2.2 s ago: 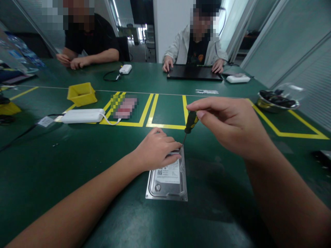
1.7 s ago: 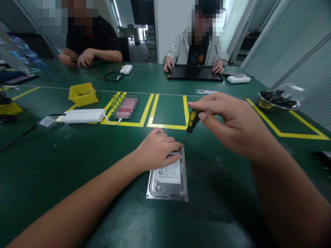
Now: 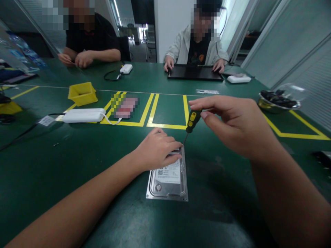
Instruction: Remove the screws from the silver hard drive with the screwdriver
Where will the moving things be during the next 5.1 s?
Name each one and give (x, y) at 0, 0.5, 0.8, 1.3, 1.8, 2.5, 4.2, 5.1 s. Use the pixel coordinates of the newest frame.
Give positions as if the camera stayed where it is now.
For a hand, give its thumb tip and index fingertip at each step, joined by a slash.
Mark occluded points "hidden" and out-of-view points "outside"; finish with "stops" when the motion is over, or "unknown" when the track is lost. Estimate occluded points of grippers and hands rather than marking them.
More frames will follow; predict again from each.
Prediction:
black and yellow screwdriver: (191, 124) (192, 123) (191, 124) (192, 124) (191, 124) (191, 124) hidden (216, 140)
right hand: (206, 115)/(191, 110) (202, 116)/(194, 113) (206, 116)/(191, 112) (203, 118)/(189, 107) (203, 114)/(192, 112) (198, 117)/(191, 109) unknown

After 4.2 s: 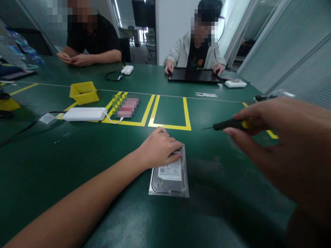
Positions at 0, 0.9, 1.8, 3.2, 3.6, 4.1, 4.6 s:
black and yellow screwdriver: hidden (215, 140) (221, 144) stops
tiny silver screw: (58, 141) (58, 141) (58, 141) hidden hidden (167, 147) (188, 159)
left hand: (182, 155)/(182, 147) (183, 155)/(181, 147) (155, 142)/(164, 140) (63, 145)/(54, 148) (62, 136)/(59, 144) (164, 148)/(164, 150) (186, 160)/(188, 163)

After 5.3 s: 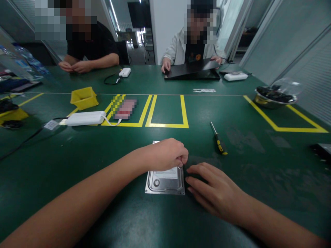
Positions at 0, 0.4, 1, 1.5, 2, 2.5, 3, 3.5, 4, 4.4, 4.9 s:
black and yellow screwdriver: (218, 141) (218, 141) (218, 141) (218, 141) (218, 141) (218, 141) (217, 140) (233, 121) (223, 124) (210, 127) (198, 137)
left hand: (181, 162)/(182, 166) (180, 162)/(184, 166) (179, 164)/(183, 165) (179, 165)/(183, 165) (180, 167)/(179, 162) (179, 189)/(179, 167) (178, 197)/(178, 166) (177, 195)/(178, 167) (176, 194)/(178, 166) (176, 194)/(178, 166) (180, 203)/(179, 167)
right hand: (193, 187)/(187, 183) (194, 189)/(186, 182) (193, 187)/(187, 182) (194, 186)/(189, 182) (194, 186)/(189, 182) (203, 166)/(200, 156) (214, 144)/(220, 139) (238, 121)/(245, 113) unknown

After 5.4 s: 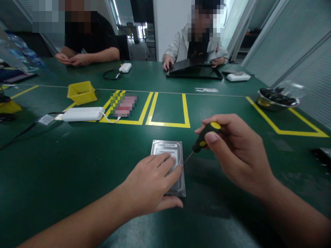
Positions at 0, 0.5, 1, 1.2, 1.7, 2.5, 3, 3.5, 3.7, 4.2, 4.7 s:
black and yellow screwdriver: (202, 141) (200, 143) (199, 144) (196, 146) (193, 146) (195, 153) stops
right hand: (205, 137)/(203, 124) (204, 138)/(202, 126) (203, 142)/(200, 128) (199, 146)/(197, 132) (198, 148)/(193, 134) (200, 157)/(203, 145) (208, 154)/(199, 143) (209, 152)/(199, 143) (208, 153)/(199, 145) (208, 154)/(198, 147) (206, 153)/(201, 148)

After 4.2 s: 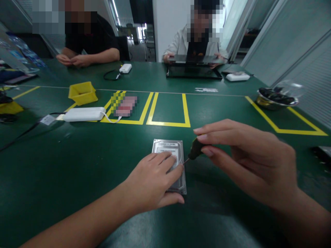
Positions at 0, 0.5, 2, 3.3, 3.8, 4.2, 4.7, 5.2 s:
black and yellow screwdriver: (195, 150) (197, 149) (196, 149) (192, 148) (191, 149) (245, 133) (218, 146) (221, 146)
left hand: (184, 200)/(183, 168) (184, 200)/(183, 168) (184, 201)/(183, 168) (184, 200)/(183, 166) (184, 200)/(182, 167) (183, 201)/(183, 169) (183, 203)/(183, 168) (180, 187)/(176, 171)
right hand: (208, 150)/(198, 143) (206, 150)/(202, 144) (206, 152)/(207, 141) (206, 153)/(194, 142) (198, 153)/(193, 142) (240, 143)/(243, 127) (219, 153)/(222, 152) (213, 161)/(213, 151)

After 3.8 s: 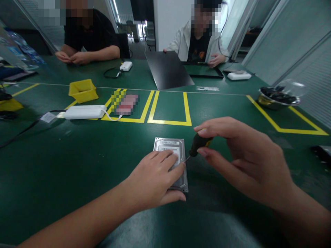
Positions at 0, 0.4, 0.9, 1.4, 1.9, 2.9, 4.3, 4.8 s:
black and yellow screwdriver: (197, 146) (251, 130) (219, 144) (223, 144) stops
tiny silver screw: hidden hidden hidden hidden hidden hidden (158, 156) (184, 169)
left hand: (186, 198)/(184, 165) (186, 199)/(185, 167) (186, 200)/(185, 166) (183, 185)/(178, 169) (90, 137)/(87, 138) (67, 140)/(60, 142) (153, 156)/(157, 158) (178, 168)/(184, 173)
right hand: (203, 150)/(198, 140) (245, 141)/(249, 124) (221, 152)/(224, 151) (215, 159)/(216, 149) (195, 198)/(184, 184) (194, 199)/(186, 191) (203, 188)/(196, 179) (207, 177)/(202, 168)

